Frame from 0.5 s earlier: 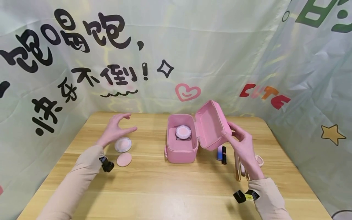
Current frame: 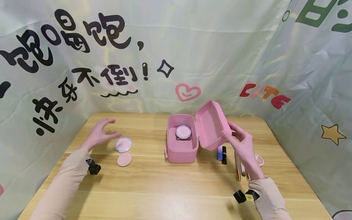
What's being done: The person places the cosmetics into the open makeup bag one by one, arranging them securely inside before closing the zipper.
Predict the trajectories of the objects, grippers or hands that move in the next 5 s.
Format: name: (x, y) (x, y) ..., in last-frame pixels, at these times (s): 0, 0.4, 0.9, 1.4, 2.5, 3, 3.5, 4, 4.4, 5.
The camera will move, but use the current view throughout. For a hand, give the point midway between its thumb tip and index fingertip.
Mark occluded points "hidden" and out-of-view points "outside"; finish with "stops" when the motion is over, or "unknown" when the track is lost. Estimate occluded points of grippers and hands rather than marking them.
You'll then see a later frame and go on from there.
round pink and white compact: (124, 145) (124, 145) (124, 145) (124, 145) (124, 144) (126, 150) (127, 150) (128, 149) (130, 142) (138, 134)
left hand: (120, 128) (117, 136) (119, 143) (123, 146) (126, 145) (125, 142) (128, 152) (129, 151) (132, 145) (141, 136)

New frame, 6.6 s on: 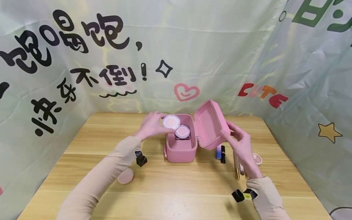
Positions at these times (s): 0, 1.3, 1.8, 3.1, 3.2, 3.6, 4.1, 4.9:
round pink and white compact: (171, 122) (182, 127) stops
left hand: (174, 125) (183, 132) (183, 134) (185, 130) (186, 128) (182, 125) (170, 127) (137, 151)

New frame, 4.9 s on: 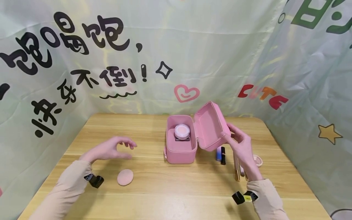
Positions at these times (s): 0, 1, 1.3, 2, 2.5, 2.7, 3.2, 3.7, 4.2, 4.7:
round pink powder puff: (125, 177) (125, 177) (125, 177) (127, 172) (131, 164) (132, 161) (138, 151) (147, 141) (162, 129) (171, 126)
left hand: (137, 153) (127, 185) (129, 183) (132, 175) (136, 168) (137, 164) (142, 152) (152, 142) (167, 131) (176, 125)

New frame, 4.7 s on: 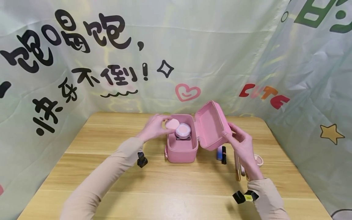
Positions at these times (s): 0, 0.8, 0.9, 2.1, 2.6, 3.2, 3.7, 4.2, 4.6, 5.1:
round pink powder puff: (172, 125) (180, 125) (181, 126) (186, 128) (185, 128) (183, 128) stops
left hand: (177, 125) (184, 125) (185, 126) (187, 129) (188, 128) (184, 122) (179, 116) (175, 115) (175, 115) (172, 117)

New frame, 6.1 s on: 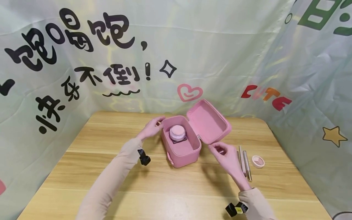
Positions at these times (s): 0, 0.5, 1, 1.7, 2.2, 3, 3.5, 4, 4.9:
pink makeup case with hinged lid: (188, 138) (186, 138) (185, 139) (184, 139) (184, 140) (183, 140) (181, 140) (179, 141) (177, 141)
round pink and white compact: (178, 134) (175, 135) (172, 138) (171, 142) (171, 145) (172, 147) (172, 149) (173, 151) (176, 151)
round pink powder puff: (178, 130) (175, 132) (172, 134) (170, 139) (171, 142) (172, 145) (172, 146) (172, 148) (175, 148)
left hand: (167, 121) (165, 125) (163, 132) (166, 138) (168, 143) (163, 140) (163, 140) (158, 141) (148, 132)
right hand: (213, 148) (204, 147) (206, 147) (206, 145) (207, 143) (209, 140) (210, 137) (210, 136) (203, 137)

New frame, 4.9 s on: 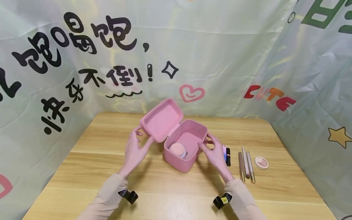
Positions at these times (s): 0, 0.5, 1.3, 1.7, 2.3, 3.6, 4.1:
left hand: (150, 132) (145, 127) (145, 133) (146, 133) stops
right hand: (205, 138) (205, 136) (203, 135) (204, 135) (210, 139) (246, 143) (254, 148)

